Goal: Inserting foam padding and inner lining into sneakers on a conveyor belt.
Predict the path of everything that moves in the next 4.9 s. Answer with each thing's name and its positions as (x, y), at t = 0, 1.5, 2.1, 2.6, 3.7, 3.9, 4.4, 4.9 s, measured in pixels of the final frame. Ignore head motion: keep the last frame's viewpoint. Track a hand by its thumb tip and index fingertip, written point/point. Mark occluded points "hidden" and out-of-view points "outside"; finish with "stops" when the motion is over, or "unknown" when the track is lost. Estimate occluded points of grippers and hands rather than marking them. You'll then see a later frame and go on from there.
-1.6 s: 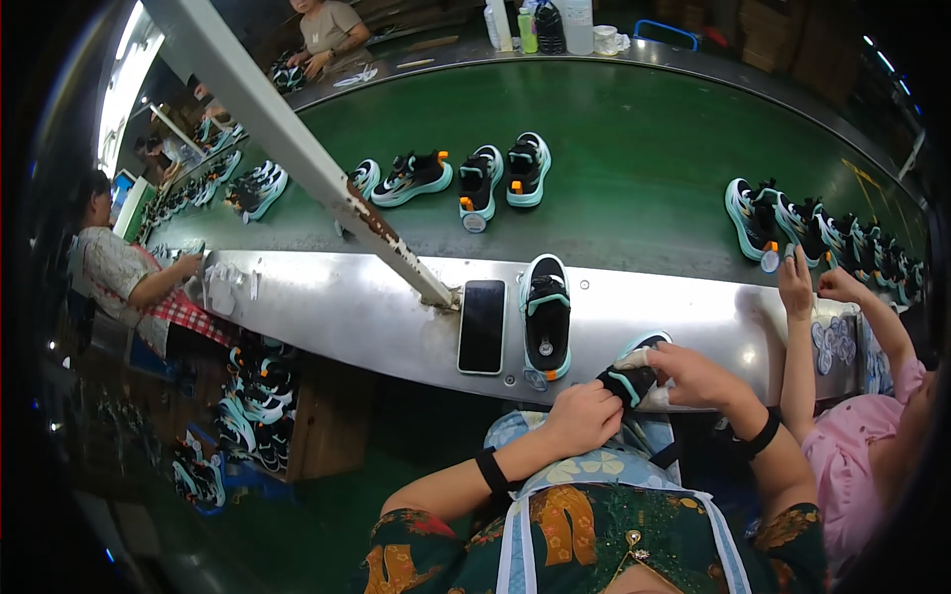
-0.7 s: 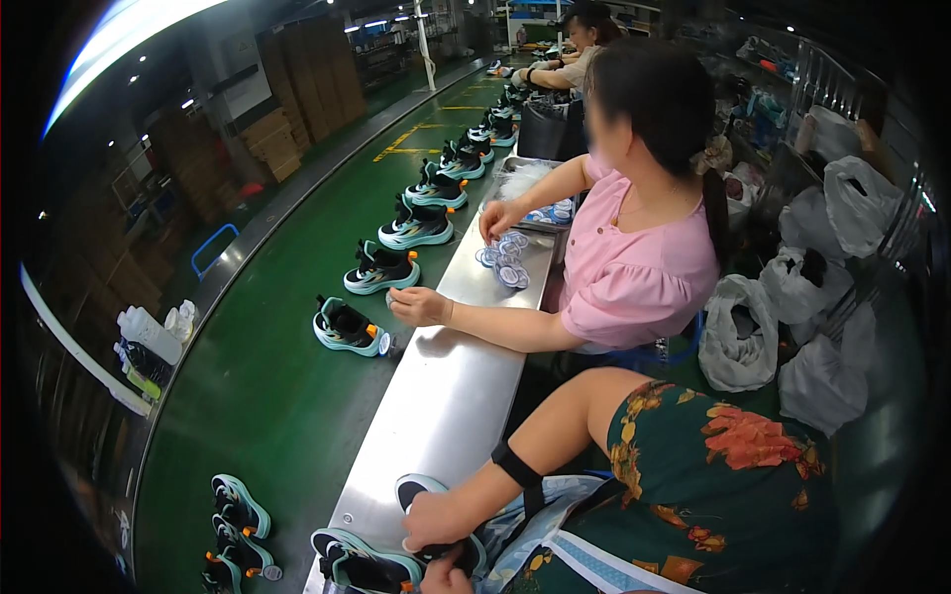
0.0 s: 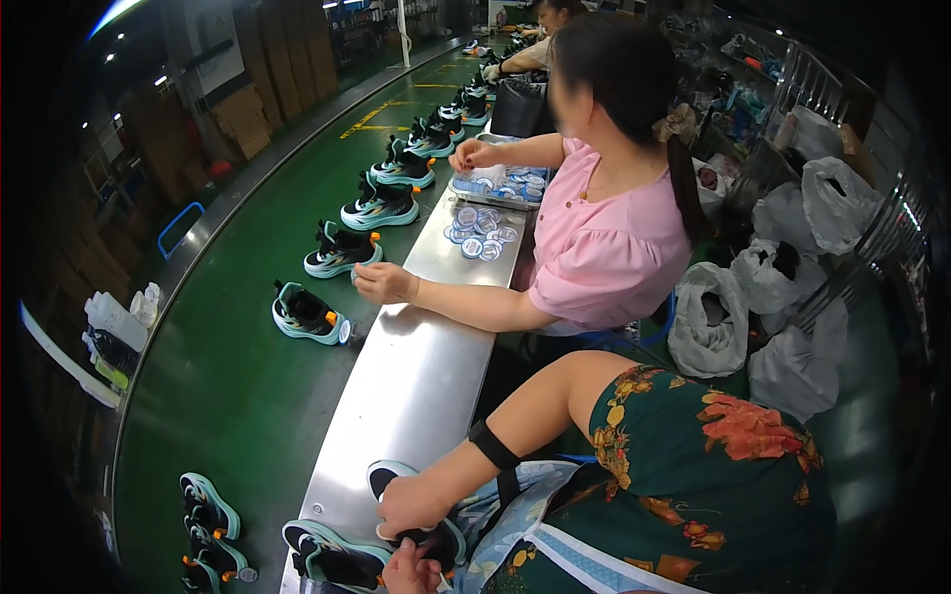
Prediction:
black and mint sneaker: (416, 517) (405, 522) (410, 512) (410, 506) (416, 494) (421, 494) (396, 446) (391, 425)
black and mint sneaker: (339, 557) (339, 557) (339, 557) (339, 557) (339, 557) (339, 557) (339, 557) (387, 540)
left hand: (409, 541)/(423, 540) (428, 549)/(437, 543) (426, 538)/(439, 533) (420, 531)/(444, 528) (416, 519)/(444, 515) (419, 518)/(447, 515) (354, 590)/(329, 586) (372, 553)/(369, 542)
right hand: (426, 527)/(401, 527) (421, 541)/(407, 528) (420, 514)/(402, 506) (421, 521)/(401, 512) (434, 500)/(396, 501) (445, 489)/(407, 503) (416, 456)/(378, 468) (402, 553)/(362, 552)

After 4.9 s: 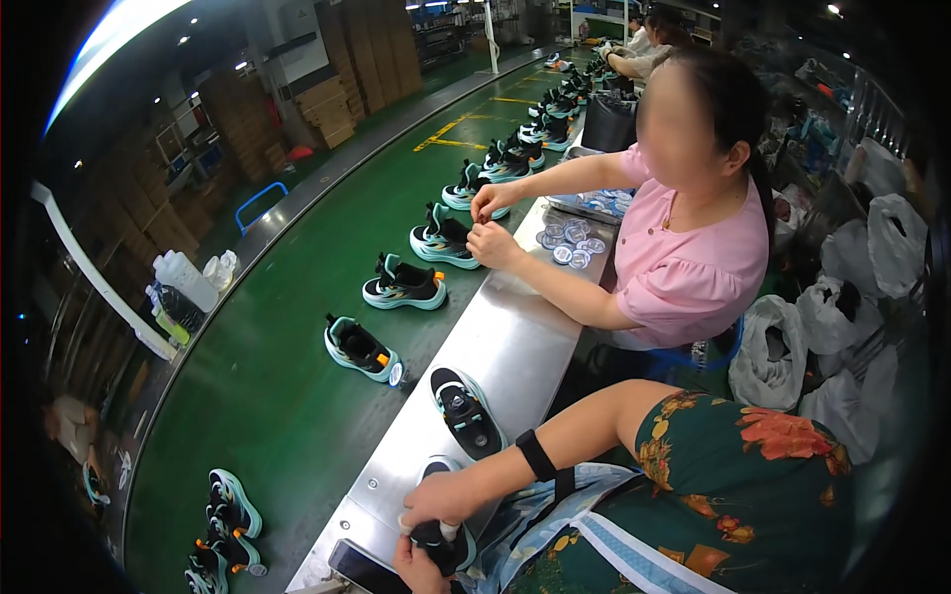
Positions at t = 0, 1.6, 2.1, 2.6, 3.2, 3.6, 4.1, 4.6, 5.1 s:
black and mint sneaker: (443, 520) (452, 506) (455, 500) (453, 499) (456, 501) (450, 507) (431, 512) stops
left hand: (420, 532)/(418, 522) (456, 534)/(469, 535) (468, 528)/(478, 527) (464, 528)/(476, 532) (468, 525)/(483, 527) (463, 533)/(479, 537) (454, 529)/(476, 535) (459, 529)/(477, 531) (457, 525)/(476, 527)
right hand: (454, 534)/(414, 529) (453, 517)/(427, 517) (458, 522)/(452, 510) (453, 513)/(444, 499) (457, 514)/(449, 501) (450, 519)/(441, 508) (447, 511)/(428, 504) (444, 526)/(435, 516) (455, 513)/(437, 501)

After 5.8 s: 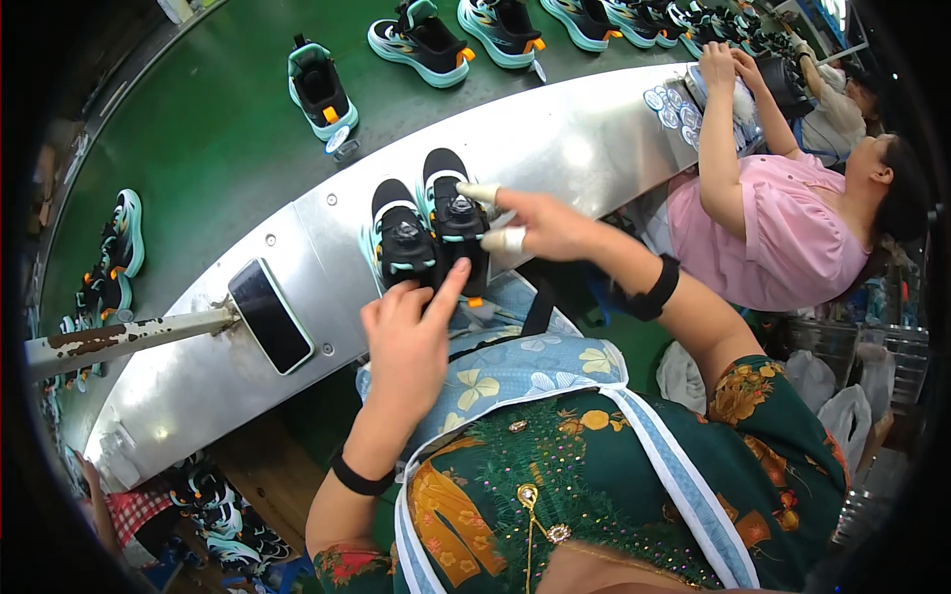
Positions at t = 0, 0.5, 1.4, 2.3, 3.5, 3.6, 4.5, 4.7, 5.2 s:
black and mint sneaker: (456, 223) (251, 123) (198, 159) stops
black and mint sneaker: (401, 242) (200, 158) (169, 211) stops
black and mint sneaker: (321, 92) (321, 92) (359, 82) (342, 260) (354, 255) stops
black and mint sneaker: (421, 48) (421, 48) (412, 54) (427, 254) (449, 260) stops
left hand: (445, 322)/(462, 270) (237, 176)/(223, 166) (429, 84)/(419, 68) (452, 341)/(443, 320) (361, 444)/(363, 450) (356, 441)/(359, 447) (339, 426)/(342, 431) (335, 426)/(337, 431) (326, 418)/(328, 423)
right hand: (489, 236)/(467, 188) (539, 191)/(534, 172) (537, 202)/(526, 176) (470, 240)/(416, 184) (483, 270)/(439, 248) (482, 262)/(438, 242) (480, 272)/(428, 240) (478, 275)/(434, 243) (480, 273)/(426, 247)

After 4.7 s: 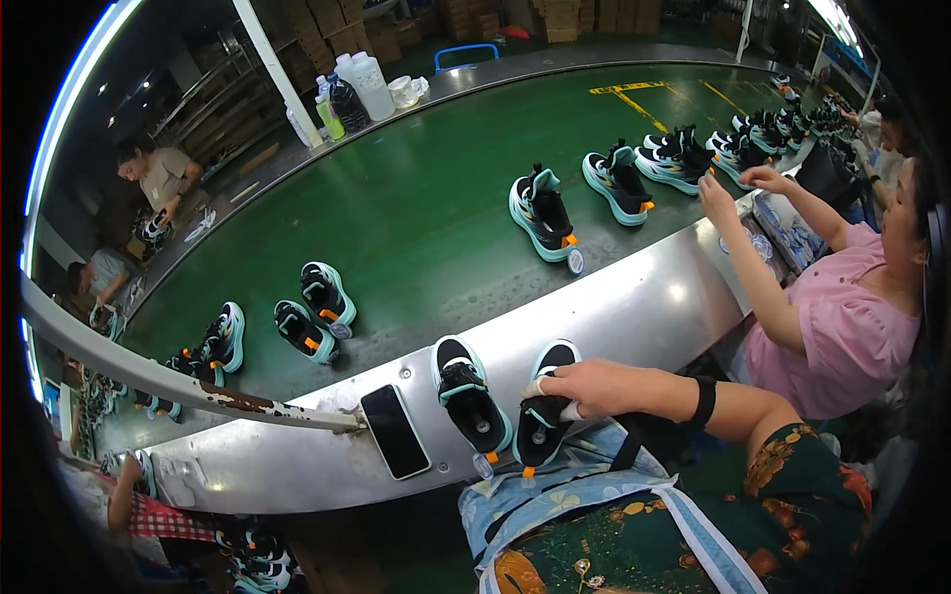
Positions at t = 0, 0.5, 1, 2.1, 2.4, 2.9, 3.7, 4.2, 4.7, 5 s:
left hand: (422, 525)/(422, 530) (417, 517)/(417, 522) (413, 509)/(412, 514) (418, 501)/(416, 505) (420, 498)/(418, 502) (441, 552)/(440, 557) (535, 429)/(546, 435) (546, 429)/(555, 441) (551, 429)/(568, 435) (554, 427)/(568, 436)
right hand: (567, 419)/(534, 393) (568, 417)/(528, 396) (568, 416)/(527, 395) (565, 421)/(530, 396) (566, 418)/(529, 395) (574, 418)/(530, 399) (574, 410)/(541, 406) (555, 411)/(537, 393) (548, 412)/(547, 393) (553, 411)/(554, 396)

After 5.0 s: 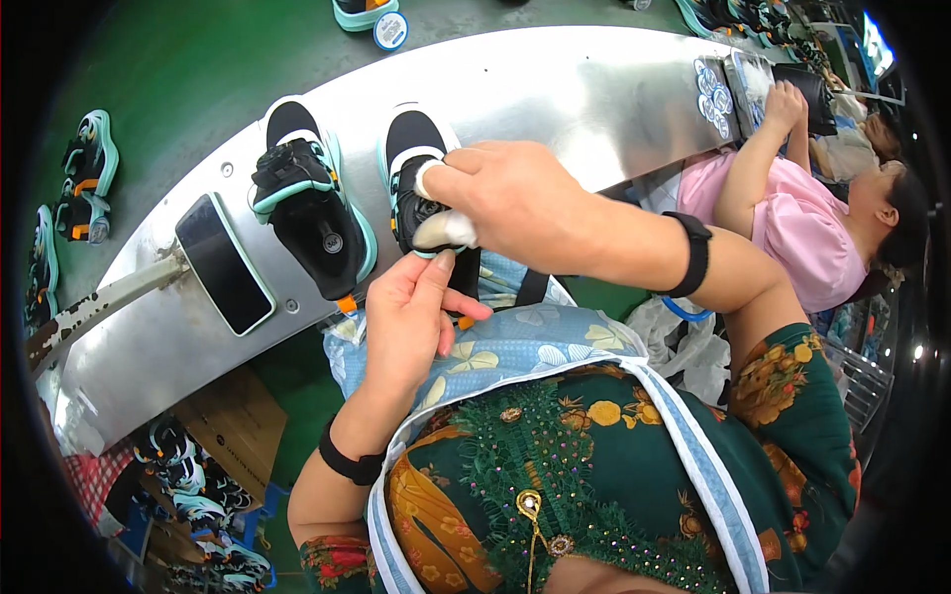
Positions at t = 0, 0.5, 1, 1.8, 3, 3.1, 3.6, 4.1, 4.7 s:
black and mint sneaker: (312, 200) (312, 200) (312, 200) (328, 217) (321, 239) (321, 235) (323, 217) (330, 206) (311, 199)
black and mint sneaker: (428, 205) (431, 200) (437, 201) (442, 226) stops
left hand: (446, 250)/(465, 263) (449, 250)/(467, 266) (451, 250)/(470, 260) (293, 242)/(298, 240) (353, 262)/(379, 276) (347, 261)/(369, 263) (374, 259)/(387, 275) (369, 255)/(387, 268) (370, 251)/(388, 261)
right hand: (446, 226)/(449, 201) (452, 231)/(452, 196) (448, 246)/(421, 210) (369, 225)/(312, 219) (357, 251)/(328, 225) (355, 248)/(337, 213) (369, 247)/(344, 203) (376, 217)/(377, 177) (371, 216)/(353, 187)

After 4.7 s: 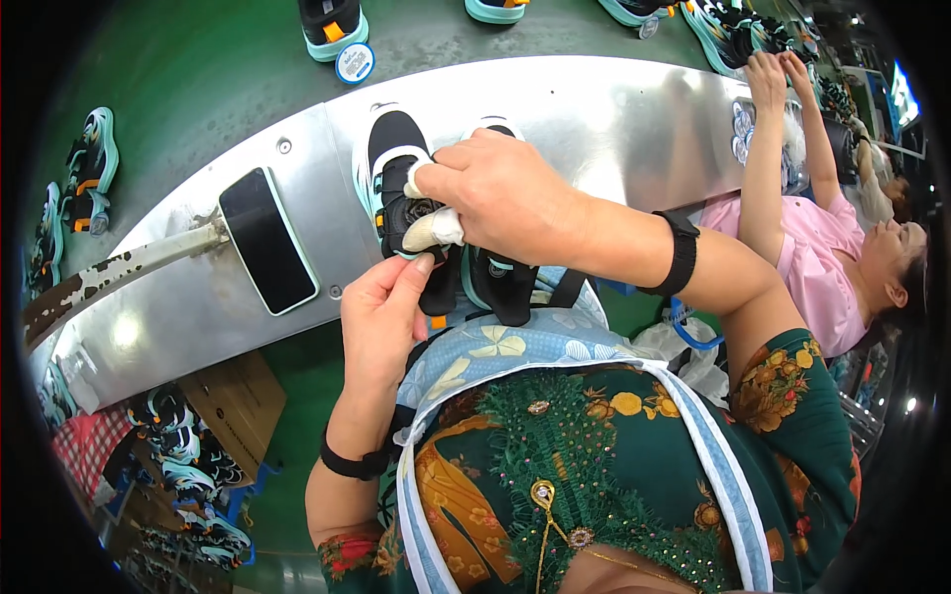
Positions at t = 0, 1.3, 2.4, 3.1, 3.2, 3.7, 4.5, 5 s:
black and mint sneaker: (409, 208) outside outside stops
black and mint sneaker: (498, 230) outside outside stops
black and mint sneaker: (496, 10) outside (488, 203) (485, 234) (489, 229) (493, 214) stops
left hand: (426, 254)/(440, 264) outside (380, 274)/(378, 249) (431, 227)/(423, 224) (442, 250)/(435, 243) (456, 274)/(457, 266) (488, 269)/(503, 274) (495, 268)/(510, 268)
right hand: (433, 222)/(420, 192) (527, 33)/(531, 17) (526, 267)/(495, 211) (520, 229)/(469, 199) (509, 237)/(470, 193) (521, 252)/(479, 229) (509, 253)/(491, 213) (501, 235)/(506, 211)

